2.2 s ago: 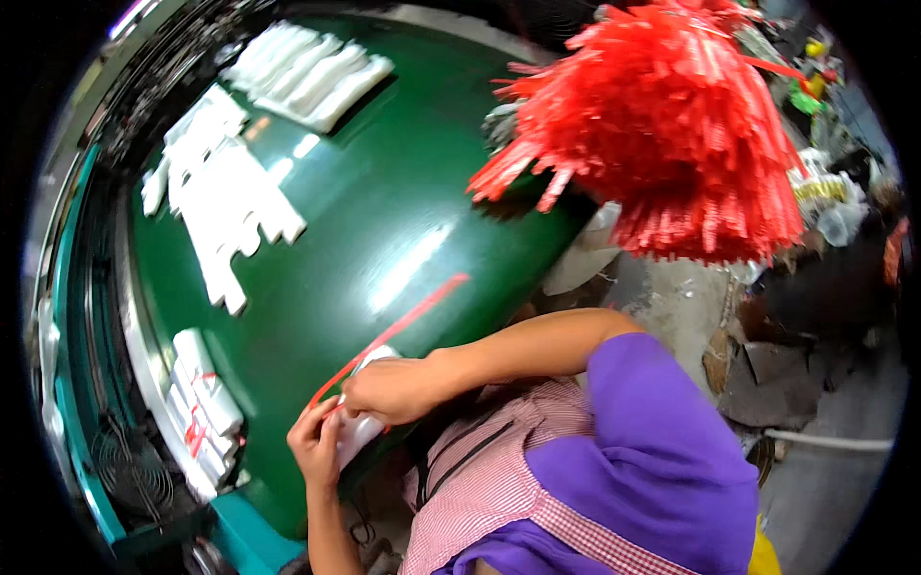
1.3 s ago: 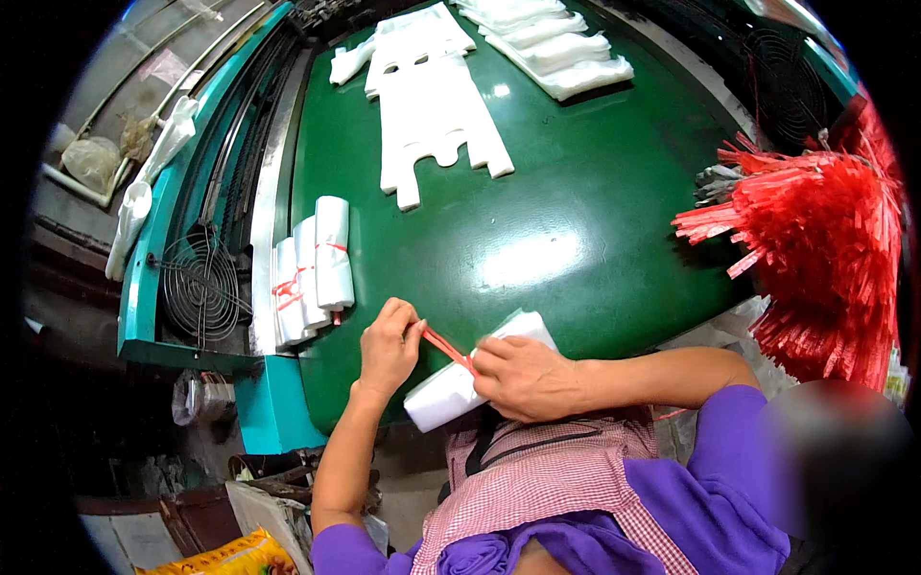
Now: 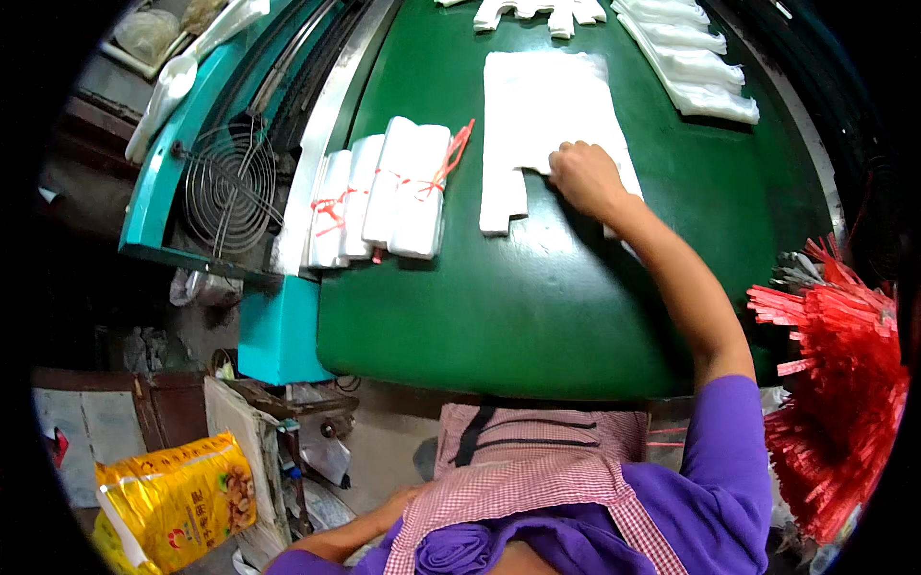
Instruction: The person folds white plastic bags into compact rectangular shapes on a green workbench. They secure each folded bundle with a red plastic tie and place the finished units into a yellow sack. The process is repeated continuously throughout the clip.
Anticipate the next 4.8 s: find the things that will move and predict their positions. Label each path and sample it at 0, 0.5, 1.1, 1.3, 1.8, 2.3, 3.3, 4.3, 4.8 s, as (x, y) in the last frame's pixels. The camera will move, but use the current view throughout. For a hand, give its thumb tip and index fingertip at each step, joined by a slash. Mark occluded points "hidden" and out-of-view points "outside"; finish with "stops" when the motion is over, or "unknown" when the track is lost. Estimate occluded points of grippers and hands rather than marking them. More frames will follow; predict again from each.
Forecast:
white plastic bag bundle: (553, 129) (565, 269) (568, 287) (565, 268) (565, 271) (577, 265) (571, 345) (576, 383) (571, 373)
left hand: (432, 508)/(440, 487) (438, 501)/(449, 480) (495, 383)/(506, 376) (527, 323)/(525, 317) (529, 360)/(556, 348) (528, 333)/(551, 309) (535, 365)/(553, 349) (543, 381)/(555, 371) (540, 375)/(547, 365)
right hand: (556, 176)/(561, 174) (609, 390)/(606, 338) (650, 378)/(626, 371) (605, 344)/(592, 329) (560, 318)/(561, 282) (552, 359)/(551, 321) (612, 370)/(590, 348) (783, 351)/(772, 330) (572, 403)/(582, 372)

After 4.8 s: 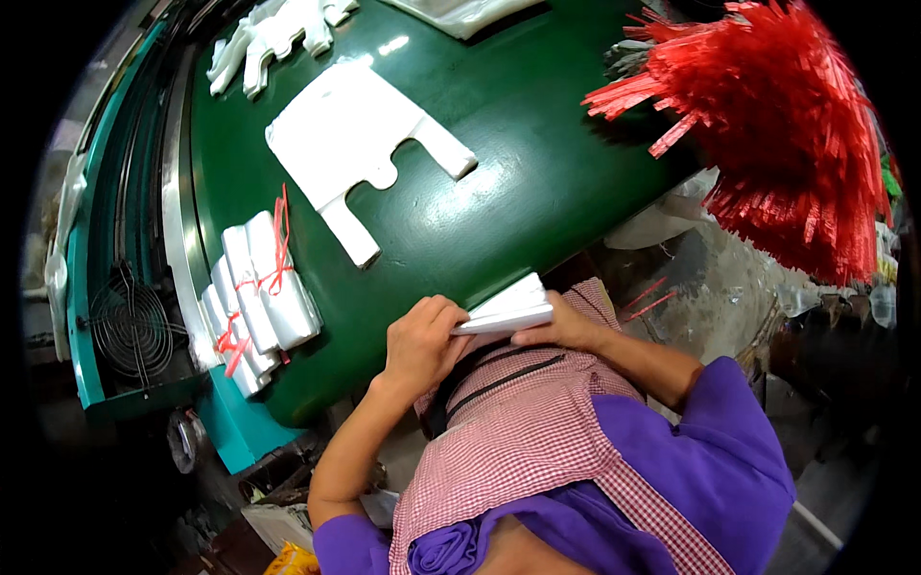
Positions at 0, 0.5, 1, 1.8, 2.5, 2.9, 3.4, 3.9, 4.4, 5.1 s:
white plastic bag bundle: (486, 312) (439, 322) (426, 354) (421, 289) (424, 294) (411, 288) (333, 212) (267, 229) (274, 224) (274, 224)
white plastic bag bundle: (350, 134) (350, 134) (350, 134) (350, 134) (350, 134) (350, 134) (350, 134) (368, 155) (402, 214) (399, 231)
red plastic tie: hidden hidden (570, 232) (378, 251) (365, 266) (390, 289) (347, 224) (271, 225) (281, 216) (281, 216)
left hand: (464, 334)/(459, 321) (426, 332)/(425, 302) (396, 366)/(410, 336) (394, 307)/(394, 280) (392, 278)/(391, 286) (367, 286)/(361, 291) (322, 321)/(290, 297) (316, 257)/(306, 244) (424, 365)/(411, 323) (434, 323)/(439, 298)
right hand: (518, 338)/(509, 306) (625, 185)/(590, 168) (475, 371)/(459, 373) (439, 348)/(436, 346) (411, 295)/(409, 303) (439, 312)/(439, 301) (352, 253)/(329, 207) (409, 208)/(410, 194) (559, 280)/(497, 249) (456, 287)/(456, 271)

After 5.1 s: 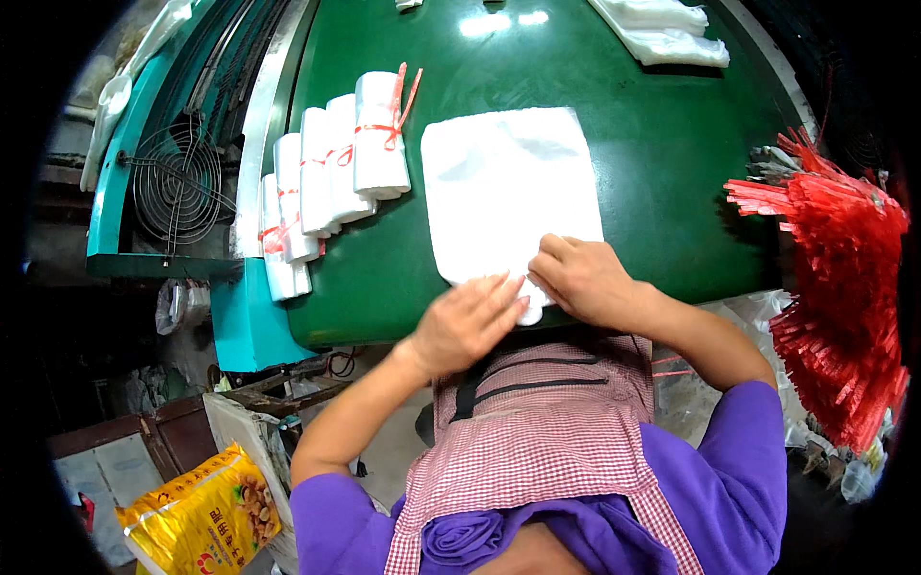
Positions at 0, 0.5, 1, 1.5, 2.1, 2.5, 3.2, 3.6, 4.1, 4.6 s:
white plastic bag bundle: (511, 204) (506, 181) (506, 184) (516, 247) (519, 270) (534, 259) (467, 315) (351, 217) (434, 229) (421, 258)
red plastic tie: hidden hidden hidden hidden hidden hidden (613, 243) (428, 222) (497, 160) (454, 225)
left hand: (501, 305)/(518, 285) (502, 228)/(500, 207) (471, 263)/(483, 242) (484, 262)/(501, 248) (473, 311)/(485, 285) (503, 272)/(504, 233) (442, 337)/(462, 300) (345, 233)/(359, 207) (426, 239)/(442, 214) (432, 276)/(451, 245)
right hand: (537, 282)/(542, 267) (525, 260)/(521, 203) (580, 226)/(555, 204) (564, 268)/(530, 254) (552, 313)/(556, 277) (617, 201)/(607, 195) (496, 382)/(488, 373) (652, 241)/(642, 246) (496, 261)/(481, 251) (534, 289)/(521, 277)

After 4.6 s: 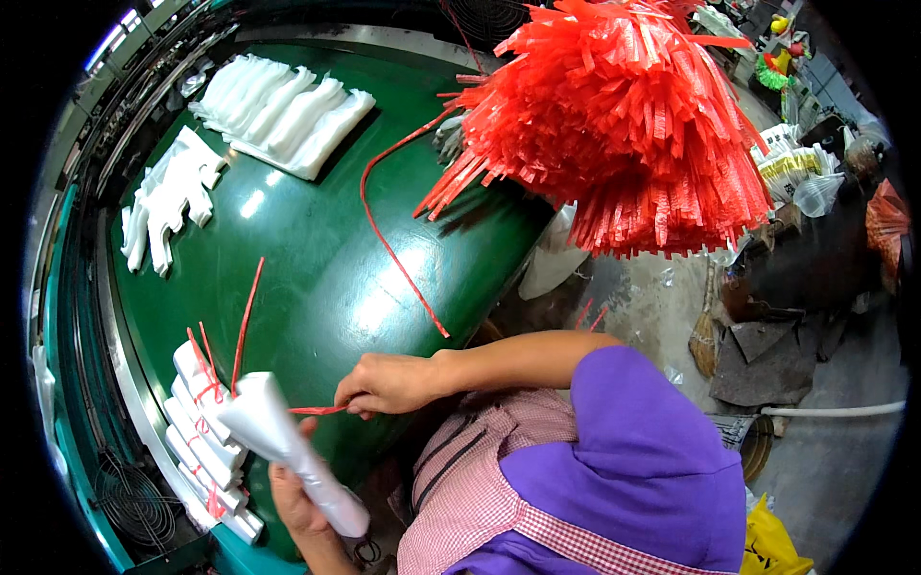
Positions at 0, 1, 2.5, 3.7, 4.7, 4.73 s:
white plastic bag bundle: (292, 450) (321, 415) (187, 370) (196, 359) stops
white plastic bag bundle: (331, 134) (331, 134) (331, 134) (226, 321) (296, 362) (297, 361)
red plastic tie: (295, 411) (280, 431) (185, 362) (190, 348) stops
left hand: (292, 463)/(294, 431) (318, 412)/(322, 409) (217, 395)/(190, 384) (280, 401)/(242, 374) (329, 397)/(324, 391) (328, 395)/(323, 388)
right hand: (355, 418)/(344, 417) (350, 448)/(353, 438) (232, 373)/(209, 348) (182, 247)/(165, 243) (346, 375)/(337, 369) (336, 376)/(328, 369)

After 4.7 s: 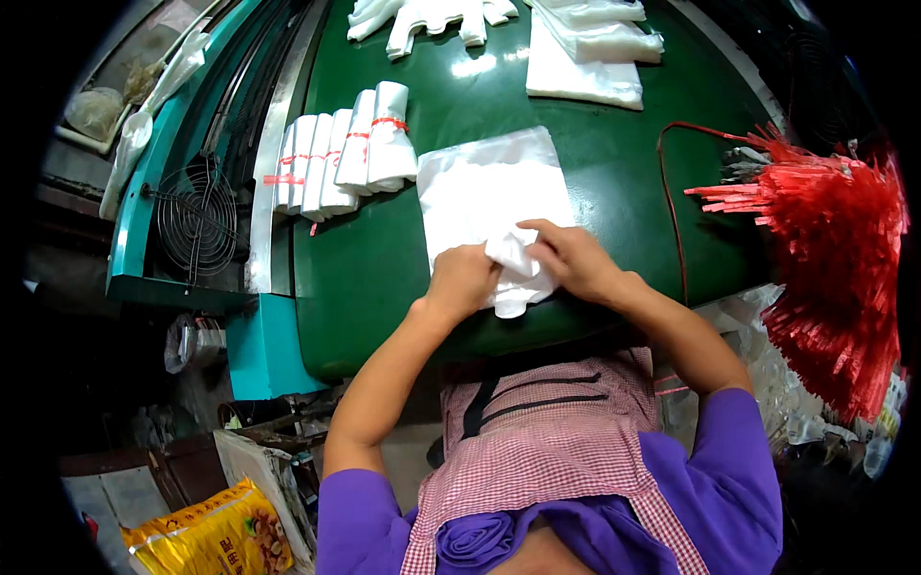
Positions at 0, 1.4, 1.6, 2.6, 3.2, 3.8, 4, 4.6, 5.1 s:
white plastic bag bundle: (495, 210) (509, 295) (506, 281) (541, 282) (445, 283) (508, 288) (508, 288) (485, 299) (485, 299)
red plastic tie: (662, 158) (662, 158) (662, 158) (662, 158) (494, 319) (455, 268) (465, 271) (453, 266) (483, 247)
left hand: (494, 259)/(493, 250) (468, 335)/(487, 317) (477, 313)/(491, 297) (506, 296)/(500, 263) (448, 301)/(458, 279) (491, 280)/(495, 269) (496, 279)/(495, 283) (448, 250)/(441, 259) (480, 263)/(473, 271)
right hand: (530, 251)/(523, 239) (553, 288)/(524, 248) (554, 293)/(525, 285) (561, 238)/(571, 197) (531, 350)/(537, 343) (526, 305)/(514, 293) (507, 322)/(504, 320) (496, 315)/(503, 309) (490, 241)/(479, 256)

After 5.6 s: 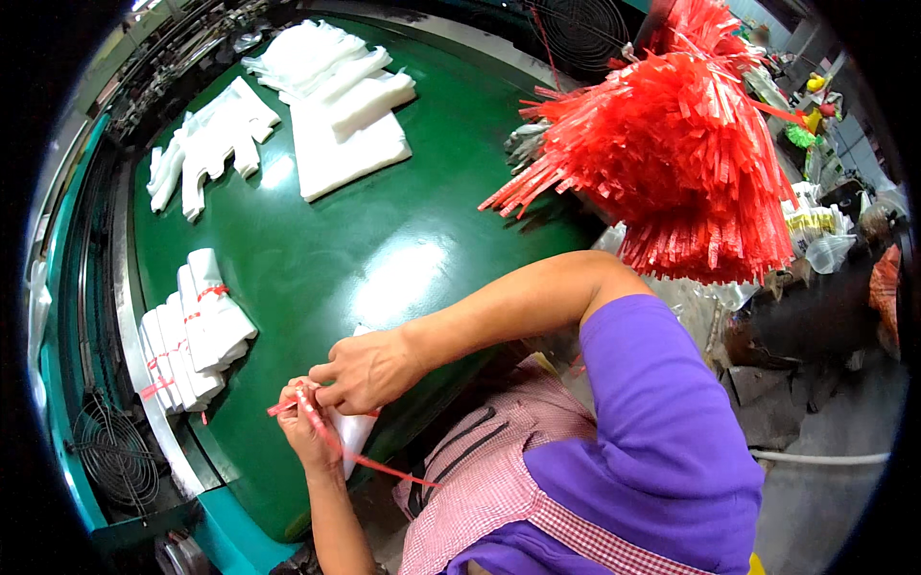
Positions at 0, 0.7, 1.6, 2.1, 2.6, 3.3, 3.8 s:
white plastic bag bundle: (353, 414) (340, 406) (222, 286) (219, 271) stops
white plastic bag bundle: (345, 155) (345, 155) (345, 155) (352, 214) (210, 257) (324, 313) (324, 314)
red plastic tie: (314, 414) (375, 403) (234, 289) (234, 263) stops
left hand: (304, 388)/(306, 398) (374, 407)/(366, 410) (250, 320)/(238, 301) (274, 325)/(254, 304) (272, 351)/(283, 334) (336, 385)/(336, 376) (372, 397)/(377, 370)
right hand: (359, 409)/(344, 405) (358, 397)/(356, 397) (307, 263)/(294, 248) (392, 278)/(375, 275) (259, 267)/(196, 205) (424, 361)/(411, 357) (380, 351)/(361, 335)

